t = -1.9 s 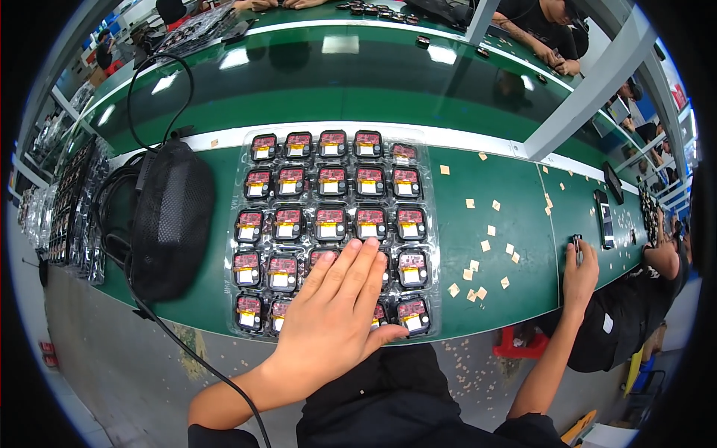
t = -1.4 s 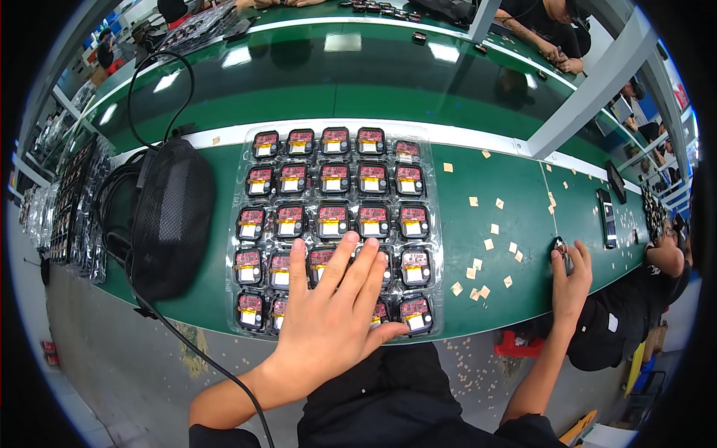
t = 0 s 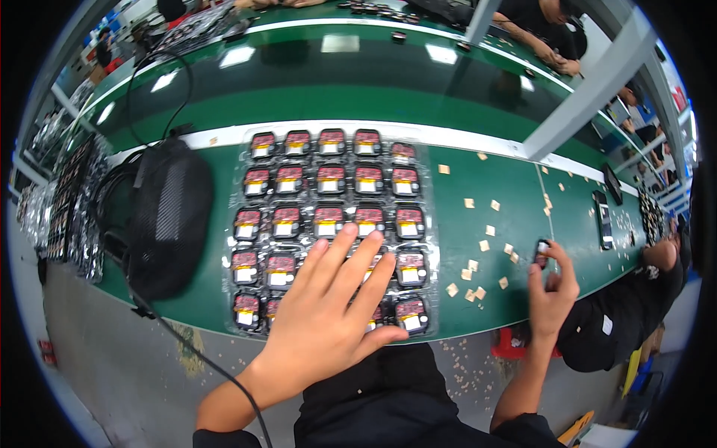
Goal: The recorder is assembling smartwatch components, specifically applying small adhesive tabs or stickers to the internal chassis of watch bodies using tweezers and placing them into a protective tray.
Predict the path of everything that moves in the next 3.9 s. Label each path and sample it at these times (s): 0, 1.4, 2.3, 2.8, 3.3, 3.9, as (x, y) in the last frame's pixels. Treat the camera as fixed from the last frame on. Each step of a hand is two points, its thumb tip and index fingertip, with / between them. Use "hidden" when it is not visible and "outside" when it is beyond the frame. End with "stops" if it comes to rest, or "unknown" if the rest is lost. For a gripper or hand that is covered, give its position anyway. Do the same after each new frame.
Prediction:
black smartwatch body with red circuit board: (542, 253) (379, 340) stops
left hand: (400, 332)/(386, 259) (398, 378)/(362, 307) (396, 374)/(374, 313) (394, 371)/(375, 315) (397, 372)/(378, 311) (395, 370)/(370, 315)
right hand: (536, 269)/(548, 255) (418, 335)/(424, 324) (412, 337)/(422, 325) (412, 334)/(417, 323) (418, 334)/(423, 322) (412, 330)/(413, 319)

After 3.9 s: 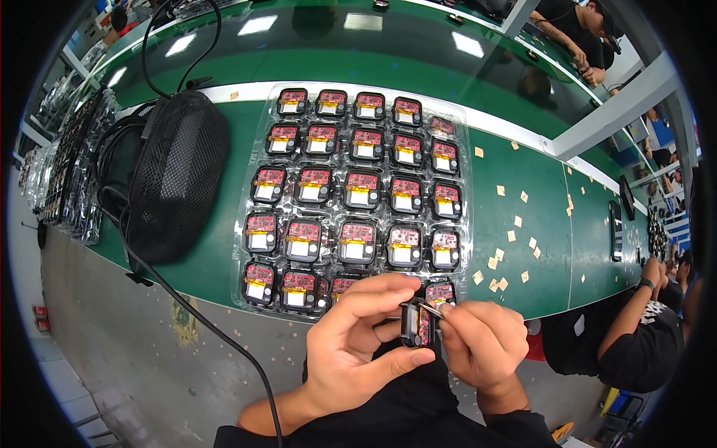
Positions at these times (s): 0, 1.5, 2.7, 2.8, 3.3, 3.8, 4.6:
black smartwatch body with red circuit board: (418, 325) (440, 122) (445, 125) stops
metal tweezers: (435, 311) hidden (515, 215) (507, 219) stops
left hand: (423, 360)/(407, 299) (322, 372)/(330, 371) (118, 340)/(119, 343) (65, 306)/(60, 309) unknown
right hand: (439, 318)/(445, 306) (467, 150)/(443, 125) (513, 227)/(512, 197) (507, 232)/(506, 208) (495, 249)/(518, 223) (493, 253)/(514, 227) (492, 251)/(512, 223)

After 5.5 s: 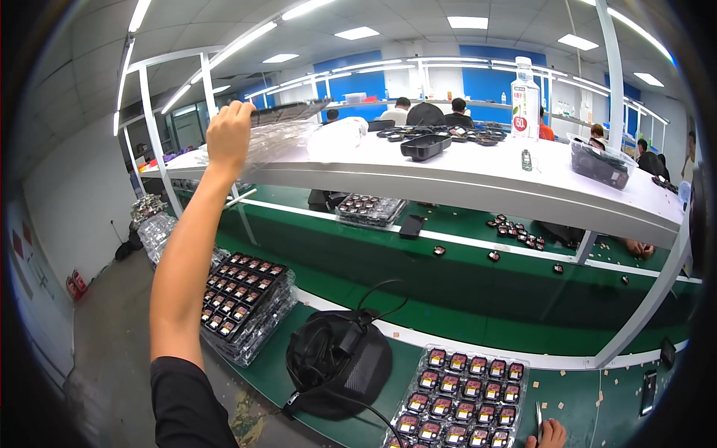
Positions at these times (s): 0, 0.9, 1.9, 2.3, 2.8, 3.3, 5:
white plastic bundle: (337, 138) (337, 138) (337, 138) (337, 138) (337, 138) (350, 130) hidden
black plastic grid tray: (282, 113) (417, 253) (475, 418) (462, 414) stops
left hand: (246, 116)/(250, 109) (316, 361)/(327, 365) outside/(445, 437) outside/(439, 431) (427, 384)/(442, 355) (353, 138)/(343, 118) unknown
right hand: (533, 437)/(548, 420) (549, 440)/(569, 424) (521, 443)/(540, 417) (499, 442)/(517, 418) (537, 438)/(552, 423) (541, 444)/(559, 432) outside/(547, 439)

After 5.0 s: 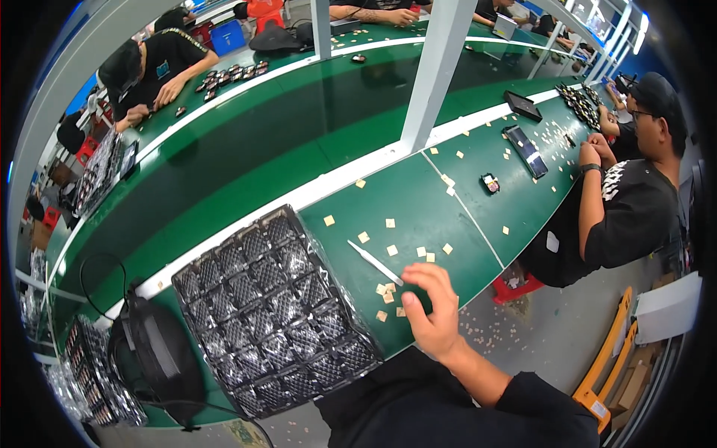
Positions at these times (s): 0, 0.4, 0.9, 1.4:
metal tweezers: (375, 263) (356, 241) hidden hidden
right hand: (395, 298)/(399, 278) (371, 254)/(374, 236) (479, 208)/(472, 199) (468, 174)/(473, 164)

